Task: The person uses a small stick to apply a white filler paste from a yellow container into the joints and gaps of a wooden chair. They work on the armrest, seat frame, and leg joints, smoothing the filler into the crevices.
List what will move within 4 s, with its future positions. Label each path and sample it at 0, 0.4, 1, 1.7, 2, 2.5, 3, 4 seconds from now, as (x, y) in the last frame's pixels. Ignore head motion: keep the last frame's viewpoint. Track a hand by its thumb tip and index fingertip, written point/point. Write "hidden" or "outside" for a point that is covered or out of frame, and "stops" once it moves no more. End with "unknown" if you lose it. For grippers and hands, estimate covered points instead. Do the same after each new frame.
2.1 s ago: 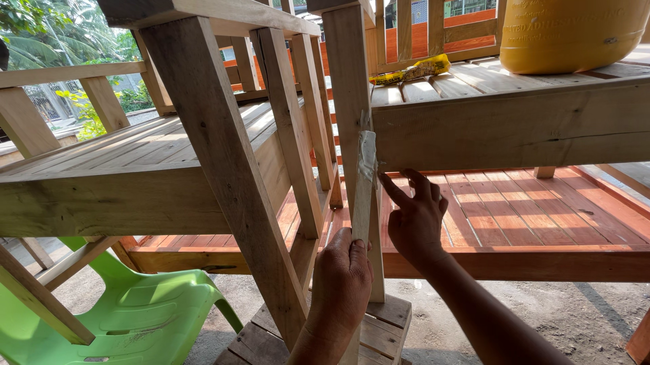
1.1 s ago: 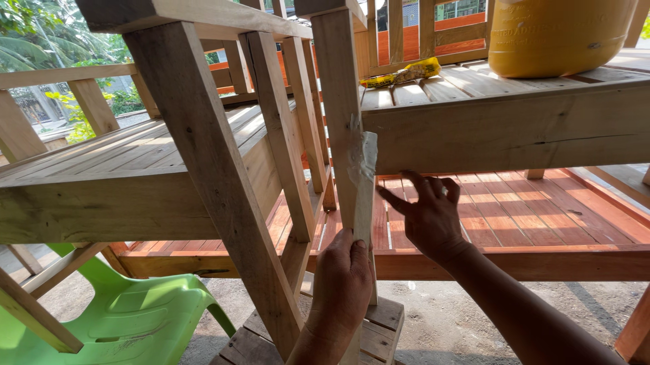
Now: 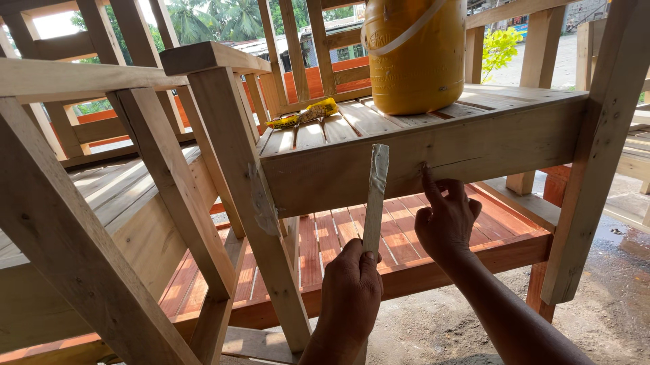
flat wooden stick: (374, 215) (378, 217) (379, 207) (389, 200) (394, 191) (412, 153) (397, 170) (379, 173)
left hand: (371, 249)/(379, 264) (375, 248)/(379, 261) (376, 240)/(379, 254) (385, 234)/(388, 247) (390, 224)/(392, 236) (403, 188)/(402, 198) (391, 205)/(389, 216) (376, 206)/(378, 215)
right hand: (429, 213)/(418, 169) (419, 199)/(380, 187) (439, 196)/(427, 160) (426, 206)/(413, 169) (419, 206)/(405, 172) (403, 205)/(403, 195) (423, 210)/(407, 180) (403, 213)/(385, 181)

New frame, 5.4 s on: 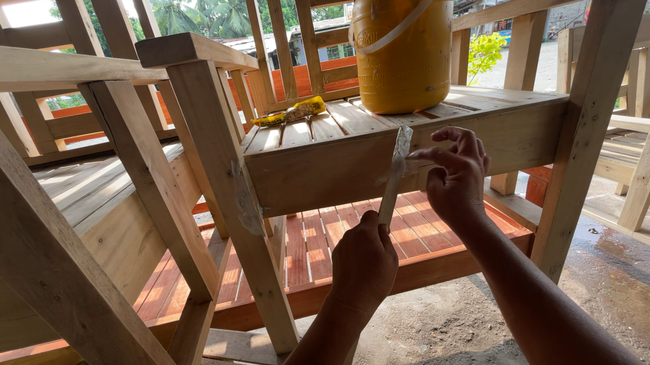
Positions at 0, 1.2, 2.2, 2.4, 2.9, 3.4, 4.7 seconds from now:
flat wooden stick: (390, 195) (388, 188) (404, 182) (404, 182) (394, 184) (393, 183) (385, 186)
left hand: (386, 224)/(382, 232) (383, 222)/(381, 228) (398, 216)/(395, 225) (398, 216)/(395, 225) (389, 220)/(388, 228) (387, 220)/(386, 230) (378, 220)/(376, 229)
right hand: (441, 174)/(415, 154) (441, 196)/(424, 171) (442, 195)/(424, 165) (441, 203)/(423, 166) (454, 197)/(443, 159) (440, 193)/(424, 181) (486, 159)/(447, 203)

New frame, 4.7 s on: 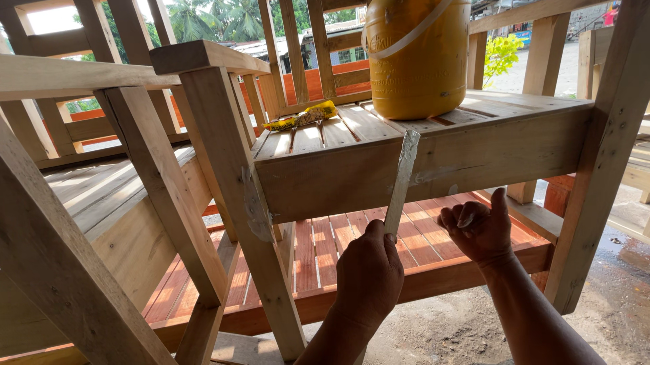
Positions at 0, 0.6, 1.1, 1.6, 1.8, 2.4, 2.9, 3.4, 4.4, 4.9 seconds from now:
flat wooden stick: (398, 198) (407, 197) (414, 196) (409, 192) (406, 192) (432, 200) (440, 204) (437, 199) (437, 197) (430, 193)
left hand: (391, 233)/(388, 241) (400, 231)/(397, 242) (408, 231)/(405, 241) (403, 227)/(401, 237) (401, 228)/(398, 238) (423, 235)/(418, 244) (434, 239)/(426, 246) (429, 236)/(424, 245) (430, 234)/(425, 242) (425, 230)/(420, 239)
right hand: (504, 171)/(462, 216) (461, 207)/(457, 178) (471, 200)/(467, 164) (436, 218)/(419, 178) (463, 210)/(454, 164) (471, 193)/(464, 141) (477, 189)/(455, 167) (480, 200)/(473, 164) (457, 215)/(444, 176) (472, 205)/(475, 158)

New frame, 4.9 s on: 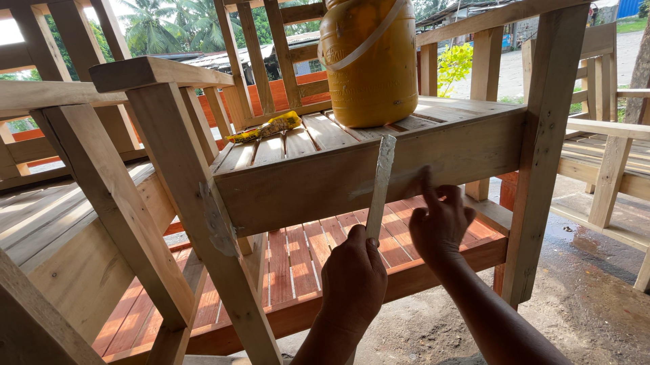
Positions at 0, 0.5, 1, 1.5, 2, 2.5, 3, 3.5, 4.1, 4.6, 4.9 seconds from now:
flat wooden stick: (378, 201) (359, 197) (354, 201) (358, 206) (361, 210) (361, 209) (356, 209) (360, 209) (353, 212) (351, 213) (360, 211)
left hand: (374, 237)/(371, 246) (356, 235)/(355, 243) (351, 239)/(350, 246) (356, 243)/(354, 251) (358, 247)/(356, 254) (358, 248)/(356, 255) (353, 245)/(352, 256) (356, 247)/(355, 258) (349, 250)/(348, 260) (348, 247)/(348, 259) (357, 247)/(356, 256)
right hand: (423, 209)/(422, 164) (399, 219)/(395, 173) (384, 227)/(370, 188) (395, 218)/(381, 177) (401, 199)/(393, 156) (394, 201)/(384, 171) (394, 222)/(382, 183) (387, 229)/(370, 189) (383, 233)/(379, 186) (395, 226)/(383, 178) (433, 213)/(441, 161)

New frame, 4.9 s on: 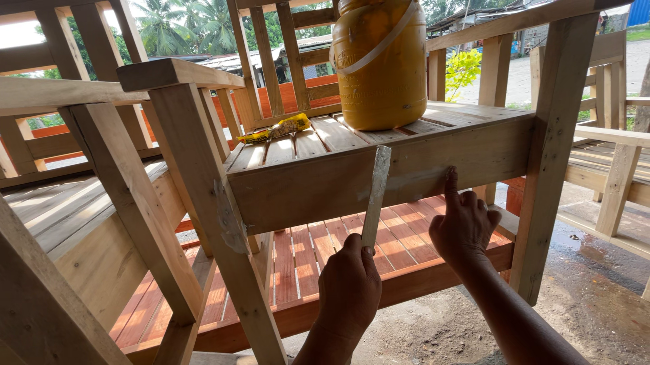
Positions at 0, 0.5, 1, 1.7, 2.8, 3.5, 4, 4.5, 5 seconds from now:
flat wooden stick: (373, 211) (442, 187) (495, 171) (499, 159) (497, 167) (504, 174) (508, 177) (505, 177) (498, 177)
left hand: (370, 246)/(369, 255) (437, 221)/(433, 231) (485, 204)/(479, 212) (485, 196)/(476, 182) (488, 201)/(476, 187) (494, 205)/(497, 205) (499, 204)/(507, 206) (493, 206)/(502, 208) (486, 207)/(494, 208)
right hand: (442, 215)/(451, 164) (474, 195)/(481, 148) (527, 183)/(525, 127) (552, 158)/(532, 122) (562, 176)/(552, 125) (551, 162)/(545, 123) (545, 175)/(517, 147) (547, 168)/(521, 133) (559, 183)/(551, 137)

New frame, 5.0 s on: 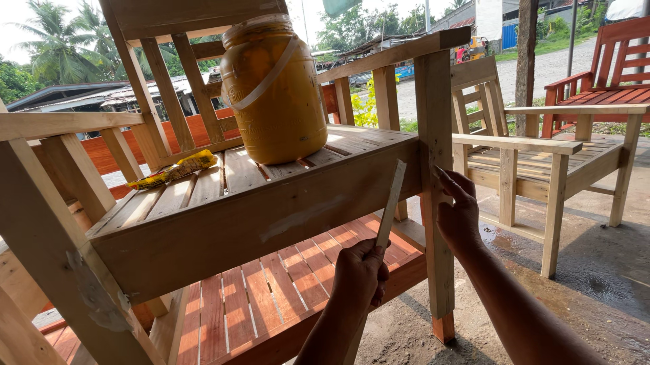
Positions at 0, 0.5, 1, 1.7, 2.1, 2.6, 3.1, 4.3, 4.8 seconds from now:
left hand: (381, 246)/(390, 244) (384, 248)/(394, 247) (390, 245)/(400, 243) (384, 241)/(393, 240) (382, 242)/(393, 241) (379, 244)/(389, 244) (378, 245)/(388, 245) (381, 245)/(399, 255) (389, 246)/(397, 248)
right hand: (446, 210)/(432, 166) (443, 211)/(426, 166) (444, 203)/(427, 158) (438, 191)/(421, 150) (437, 179)/(421, 138) (444, 191)/(429, 145) (439, 195)/(427, 155) (430, 201)/(414, 172) (422, 203)/(410, 177)

